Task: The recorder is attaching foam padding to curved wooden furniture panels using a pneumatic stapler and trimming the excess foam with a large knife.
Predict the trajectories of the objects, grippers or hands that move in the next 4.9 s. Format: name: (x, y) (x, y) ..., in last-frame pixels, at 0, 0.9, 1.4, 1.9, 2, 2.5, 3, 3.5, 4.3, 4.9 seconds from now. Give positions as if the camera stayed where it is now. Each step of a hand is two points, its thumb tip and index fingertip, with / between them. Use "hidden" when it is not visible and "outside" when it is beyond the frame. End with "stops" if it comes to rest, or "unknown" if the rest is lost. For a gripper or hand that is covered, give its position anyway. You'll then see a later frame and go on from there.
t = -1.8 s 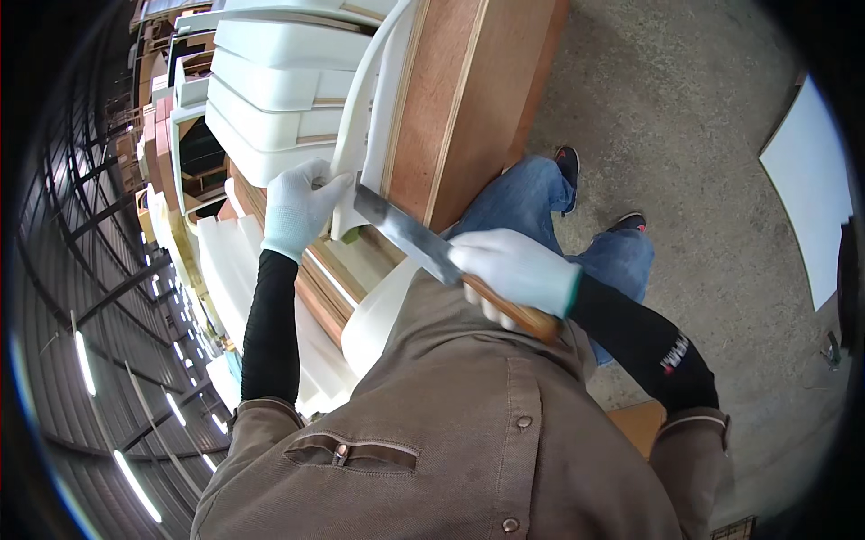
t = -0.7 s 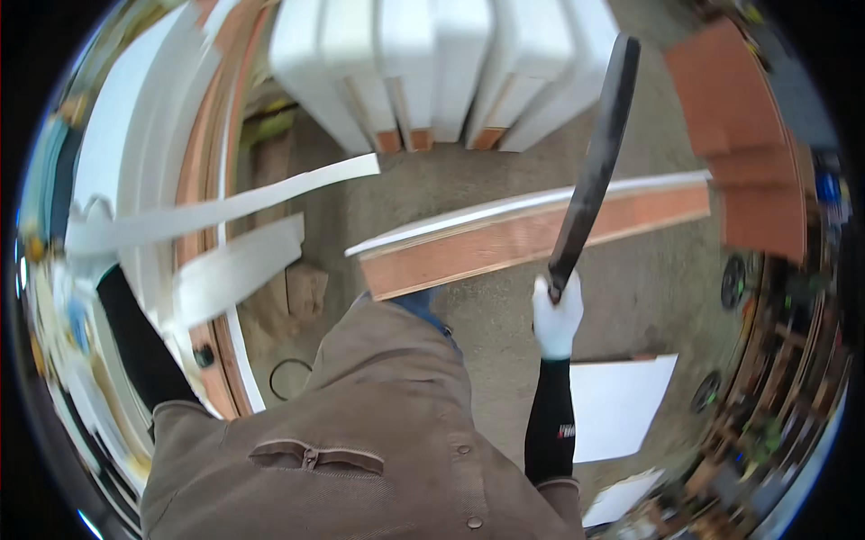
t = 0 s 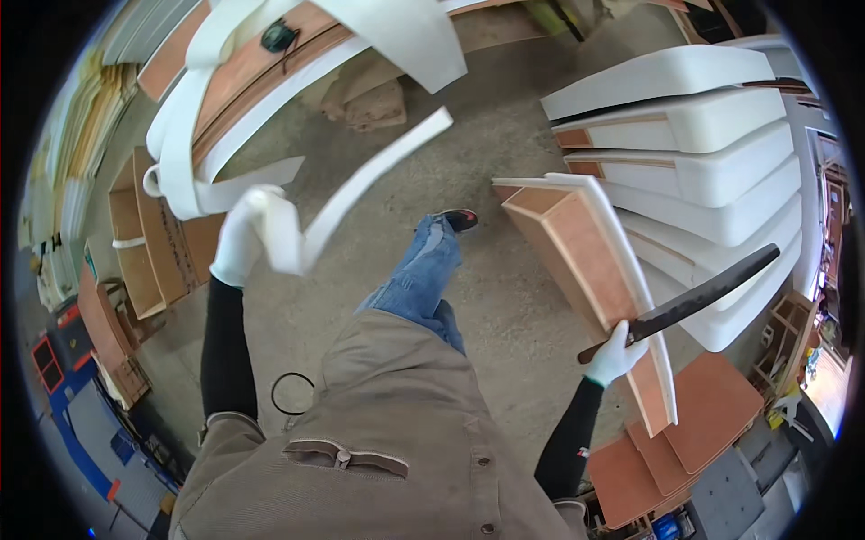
large knife with wooden handle: (676, 310) (684, 295) (728, 262) (683, 297) (678, 300) (692, 340) (590, 425) (737, 322) (750, 294) (750, 294)
long white foam strip: (338, 202) (193, 298) (83, 313) hidden hidden hidden hidden hidden hidden hidden
foam-backed wooden panel: (595, 277) (575, 257) (586, 251) (617, 293) (617, 312) (622, 346) (631, 322) (622, 309) (633, 323) (647, 274)
left hand: (255, 202)/(275, 189) (117, 342)/(121, 329) (45, 360)/(47, 364) (268, 219)/(272, 211) (380, 237)/(389, 216) (565, 281)/(614, 270) (571, 286)/(613, 267) (575, 299)/(607, 277) (580, 289)/(613, 270) (626, 231)/(648, 204)
right hand: (625, 323)/(634, 324) (643, 313)/(660, 314) (669, 303)/(686, 304) (639, 314)/(650, 313) (634, 316)/(645, 312) (628, 350)/(641, 340) (581, 410)/(604, 418) (701, 350)/(716, 338) (709, 395)/(705, 401) (659, 393)/(656, 395)

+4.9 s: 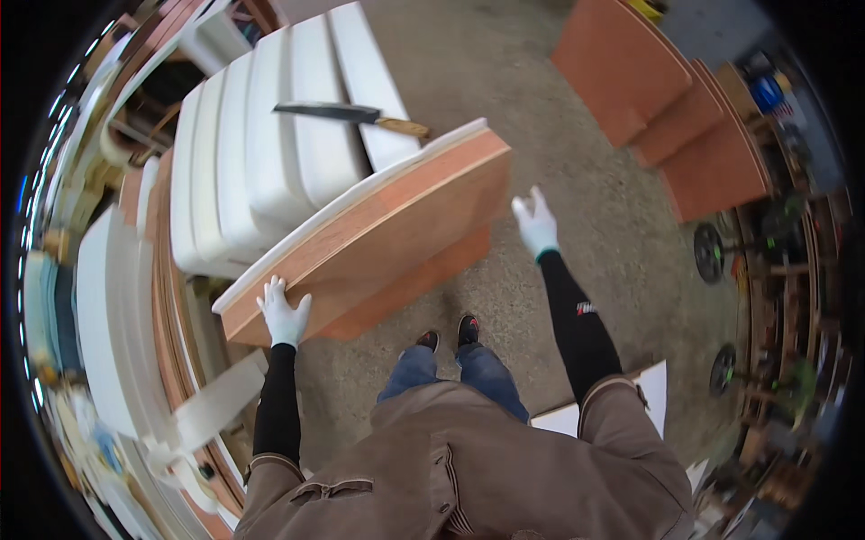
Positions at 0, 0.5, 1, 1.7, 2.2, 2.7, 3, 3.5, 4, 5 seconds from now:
foam-backed wooden panel: (378, 236) (424, 234) (424, 234) (424, 234) (424, 234) (424, 234) (424, 234) (424, 234) (424, 234) (398, 263)
green and metal glue spray gun: (573, 530) (573, 530) (573, 530) (573, 530) (573, 528) outside outside (565, 501) (532, 345) (560, 282)
left hand: (308, 299)/(283, 281) (384, 252)/(387, 226) (457, 376)/(460, 370) (575, 480)/(571, 473) (496, 523)/(494, 515) outside outside (422, 535)/(417, 531) (380, 364)/(350, 348) (354, 320)/(329, 308)
right hand: (516, 206)/(533, 196) (473, 504)/(467, 510) (408, 512)/(402, 508) outside (558, 530)/(557, 531) outside outside (586, 505)/(583, 500) (556, 333)/(551, 332) (570, 266)/(574, 263)

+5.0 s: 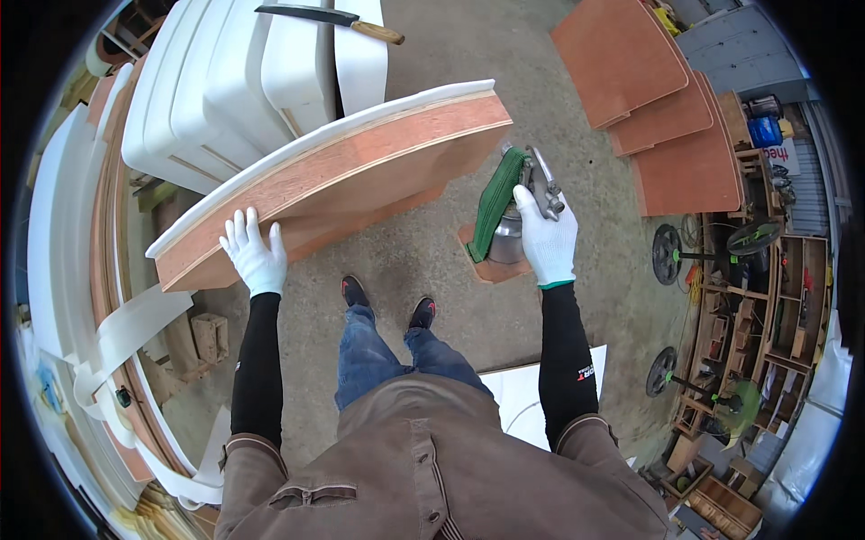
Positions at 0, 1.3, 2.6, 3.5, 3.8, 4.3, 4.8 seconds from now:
foam-backed wooden panel: (338, 182) (333, 192) (319, 195) (318, 193) (323, 192) (325, 187) (340, 182)
green and metal glue spray gun: (507, 209) (482, 244) (251, 346) (199, 385) (271, 348) (470, 304) (448, 265)
left hand: (274, 226)/(251, 208) (279, 261)/(252, 233) (281, 277)/(263, 240) (282, 270)/(267, 240) (274, 277)/(267, 242) (256, 265)/(245, 227) (211, 258)/(184, 245)
right hand: (521, 190)/(526, 192) (493, 218)/(501, 216) (288, 303)/(304, 287) (250, 344)/(256, 320) (326, 310)/(334, 292) (482, 305)/(489, 298) (458, 284)/(463, 282)

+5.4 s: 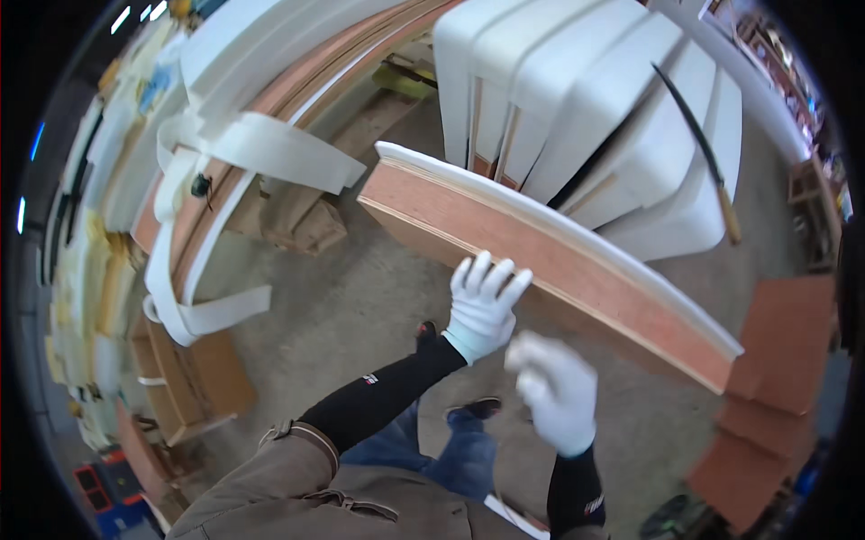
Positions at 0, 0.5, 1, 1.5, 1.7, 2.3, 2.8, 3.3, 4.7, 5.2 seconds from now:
foam-backed wooden panel: (547, 263) (500, 237) (535, 256) (535, 259) (540, 260) (567, 271) (595, 277) (592, 293) (597, 293) (549, 265)
left hand: (503, 306)/(523, 274) (537, 326)/(556, 286) (530, 324)/(548, 288) (524, 317)/(541, 283) (515, 323)/(538, 281) (503, 318)/(535, 270) (502, 303)/(535, 254) (477, 311)/(512, 259) (487, 312)/(519, 262) (510, 332)/(537, 281)
right hand: (519, 367)/(515, 344) (421, 141)/(433, 146) (412, 117)/(428, 133) (464, 144)/(488, 151) (478, 142)/(500, 153) (567, 178)/(579, 198) (643, 232)/(652, 241) (694, 265)/(702, 274) (662, 273)/(663, 275) (545, 190)/(565, 172)

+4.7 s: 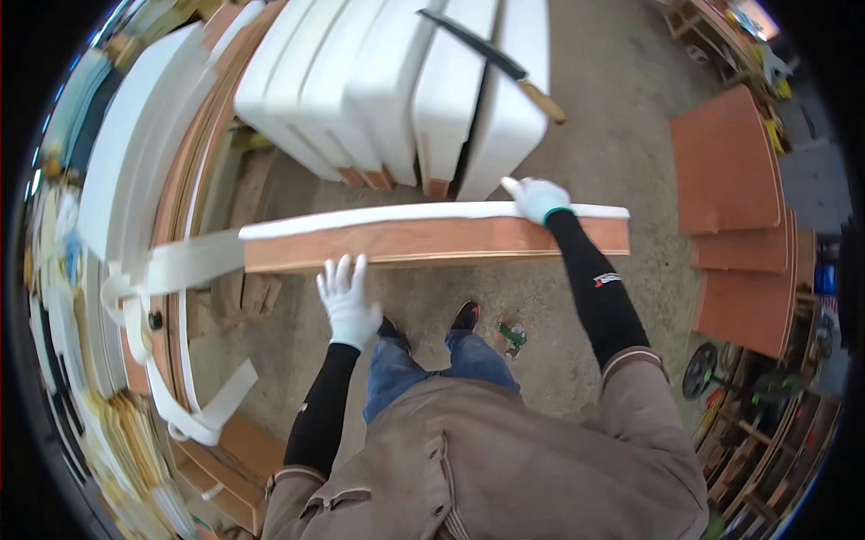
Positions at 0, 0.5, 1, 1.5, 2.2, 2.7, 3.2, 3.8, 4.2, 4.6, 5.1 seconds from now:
large knife with wooden handle: (497, 59) (497, 59) (497, 59) (497, 59) (497, 59) (497, 59) (497, 59) (497, 59) (497, 59) (526, 58) (707, 446)
foam-backed wooden panel: (439, 239) (399, 244) (385, 255) (446, 281) (596, 310) (653, 376) (643, 373) (643, 325) (653, 331) (654, 341) (663, 355)
left hand: (364, 304)/(357, 259) (383, 309)/(373, 265) (273, 300)/(281, 299) (271, 296)/(285, 277) (548, 348)/(602, 261) (662, 405)/(706, 380) (673, 396)/(706, 376) (646, 304)/(649, 288) (625, 307)/(646, 274) (617, 301)/(646, 269) (688, 331)/(696, 318)
right hand: (497, 184)/(509, 181) (344, 197)/(355, 170) (289, 271)/(286, 211) (309, 299)/(285, 250) (635, 412)/(693, 368) (665, 434)/(691, 439) (463, 413)/(464, 418) (585, 405)/(601, 410) (561, 139)/(572, 123) (535, 85)/(537, 83) (669, 447)/(672, 444)

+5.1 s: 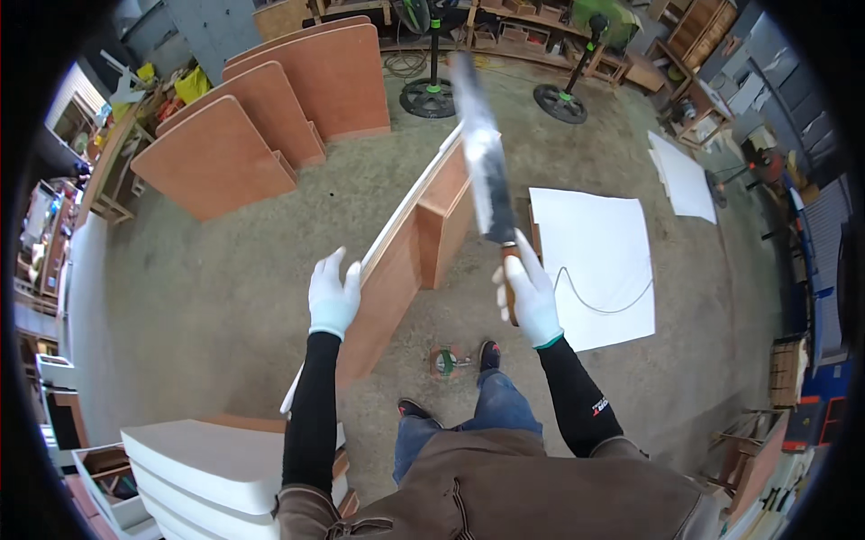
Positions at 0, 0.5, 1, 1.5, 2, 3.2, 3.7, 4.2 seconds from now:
large knife with wooden handle: (492, 189) (504, 189) (496, 165) (491, 204) (494, 205) (476, 204) (470, 203) (463, 219)
foam-backed wooden panel: (406, 256) (415, 235) (420, 239) (418, 239) stops
short white foam offcut: hidden (441, 142) (438, 143) (441, 142) (450, 138) (450, 114) (414, 168) hidden
left hand: (355, 267)/(339, 253) (459, 118)/(453, 113) (461, 121)/(453, 121) (461, 118)/(454, 115) (448, 80)/(439, 81) (444, 116)/(432, 107) (420, 160)/(410, 160) (423, 156)/(411, 158)
right hand: (506, 261)/(507, 234) (515, 235)/(511, 224) (500, 202)/(494, 197) (513, 255)/(507, 240) (518, 258)/(513, 242) (493, 255)/(492, 234) (487, 254)/(487, 235) (475, 279)/(480, 256)

